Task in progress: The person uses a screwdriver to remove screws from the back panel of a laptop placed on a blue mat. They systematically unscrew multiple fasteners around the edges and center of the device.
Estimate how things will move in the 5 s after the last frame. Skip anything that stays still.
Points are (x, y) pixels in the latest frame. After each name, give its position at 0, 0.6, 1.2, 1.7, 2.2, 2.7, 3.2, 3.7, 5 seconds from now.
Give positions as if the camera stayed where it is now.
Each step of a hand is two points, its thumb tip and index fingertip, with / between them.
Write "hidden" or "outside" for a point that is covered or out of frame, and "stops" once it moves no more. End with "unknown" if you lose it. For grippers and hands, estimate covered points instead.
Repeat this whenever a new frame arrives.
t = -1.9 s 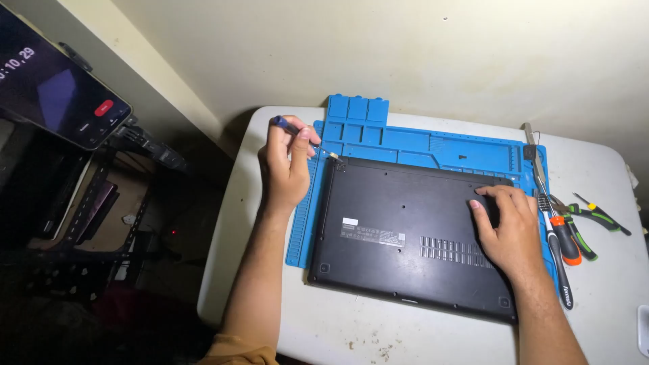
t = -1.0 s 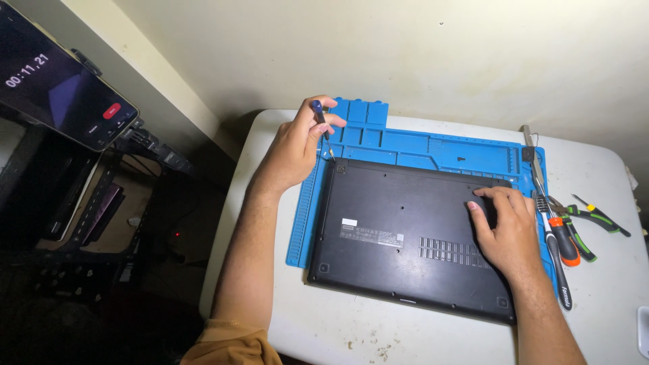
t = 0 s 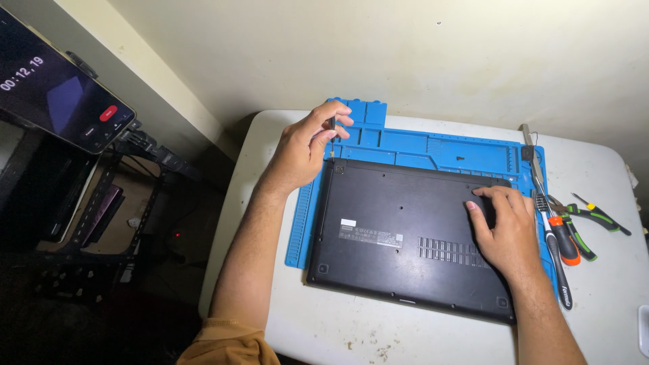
left hand: (326, 131)/(347, 113) (345, 127)/(344, 108) (333, 127)/(342, 100) (329, 131)/(341, 98) (356, 131)/(339, 92) (342, 127)/(337, 95) (337, 123)/(347, 88) (339, 124)/(345, 89) (340, 126)/(351, 94)

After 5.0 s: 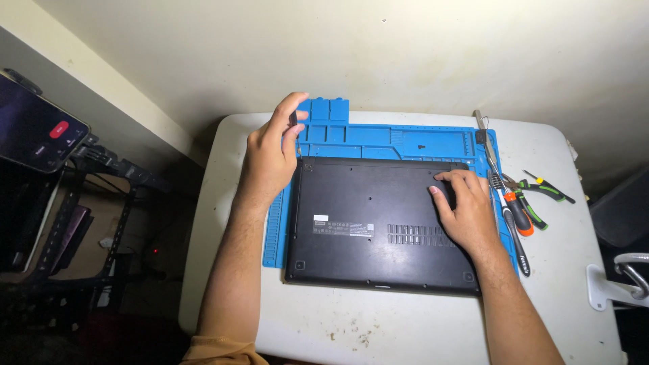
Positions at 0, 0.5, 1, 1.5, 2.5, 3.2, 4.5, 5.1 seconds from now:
blue-handled precision screwdriver: (294, 126) (298, 127) (285, 132) (311, 167) (354, 192) (362, 197) (266, 215) (279, 225)
left hand: (297, 125)/(303, 93) (302, 130)/(311, 94) (298, 127)/(285, 96) (290, 153)/(253, 139) (348, 186)/(316, 159) (361, 195)/(336, 167) (264, 212)/(256, 184) (280, 223)/(286, 201)
right hand: (433, 189)/(438, 179) (433, 188)/(438, 178) (432, 189)/(438, 179) (413, 206)/(412, 192) (391, 213)/(390, 209) (389, 213)/(388, 211) (380, 225)/(382, 203) (378, 225)/(383, 202)

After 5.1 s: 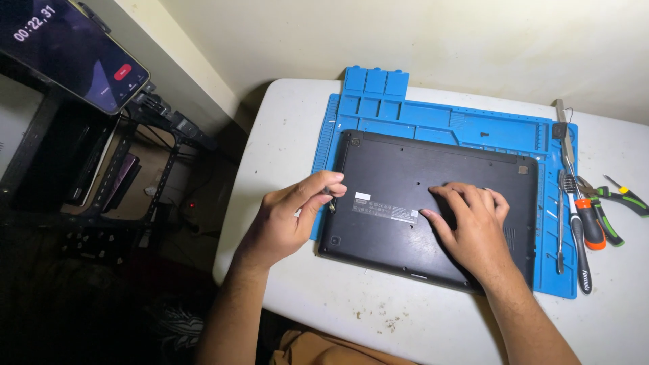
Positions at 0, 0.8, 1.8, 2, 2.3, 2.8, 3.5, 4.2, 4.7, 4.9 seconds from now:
left hand: (329, 196)/(340, 174) (344, 201)/(352, 173) (336, 189)/(343, 165) (347, 194)/(337, 174) (331, 196)/(346, 171) (330, 199)/(347, 175) (343, 200)/(345, 175) (320, 200)/(345, 178) (345, 200)/(340, 175) (338, 192)/(320, 168)

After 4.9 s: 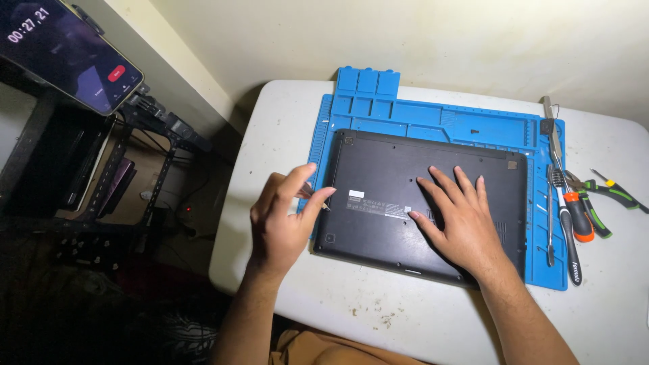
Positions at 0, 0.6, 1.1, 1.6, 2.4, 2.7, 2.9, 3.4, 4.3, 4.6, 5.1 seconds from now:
blue-handled precision screwdriver: (311, 194) (304, 193) (316, 192) (317, 190) (322, 196) (317, 191) (303, 193) (338, 198) (379, 208) (374, 208) (285, 227)
left hand: (331, 188)/(311, 164) (317, 188)/(293, 164) (320, 194)/(325, 171) (316, 189)/(328, 164) (329, 196)/(336, 171) (332, 188)/(318, 164) (312, 185)/(283, 162) (320, 184)/(281, 167) (376, 203)/(345, 179) (369, 203)/(337, 179) (289, 222)/(271, 208)
right hand: (412, 215)/(418, 181) (412, 215)/(418, 182) (412, 215)/(418, 181) (412, 215)/(418, 181) (412, 214)/(418, 181) (412, 214)/(419, 181) (411, 215)/(418, 181) (403, 241)/(408, 226) (411, 220)/(412, 218) (407, 225)/(410, 217) (407, 224)/(409, 195)

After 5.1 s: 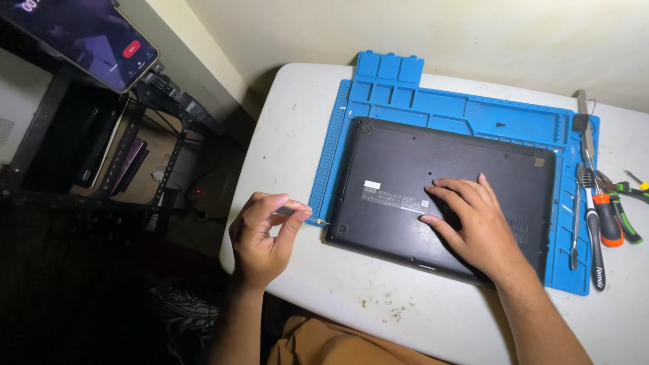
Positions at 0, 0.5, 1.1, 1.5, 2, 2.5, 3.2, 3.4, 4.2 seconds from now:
blue-handled precision screwdriver: (300, 216) (298, 230) (312, 239) (317, 236) (311, 228) (320, 228) (334, 229) (323, 223) (334, 231)
left hand: (304, 211)/(286, 196) (307, 228)/(295, 217) (318, 238)/(328, 231) (322, 231)/(332, 220) (330, 231)/(319, 210) (331, 235)/(342, 224) (331, 230)/(335, 217) (338, 225)/(321, 212) (351, 230)/(336, 218)

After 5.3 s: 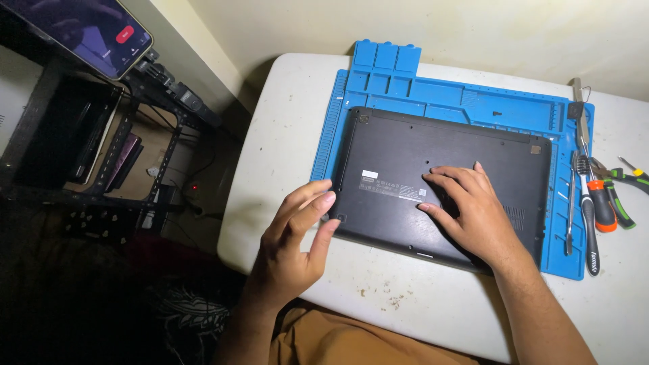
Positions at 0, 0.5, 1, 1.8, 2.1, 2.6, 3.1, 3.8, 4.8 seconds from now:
blue-handled precision screwdriver: (323, 216) (314, 221) (319, 219) (316, 222) (325, 221) (325, 220) (325, 219) (295, 210) (317, 220)
left hand: (333, 220)/(330, 200) (337, 219)/(317, 198) (334, 222)/(323, 197) (336, 224)/(322, 200) (344, 237)/(337, 201) (343, 223)/(323, 201) (333, 224)/(335, 202) (308, 208)/(262, 182) (339, 225)/(323, 201)

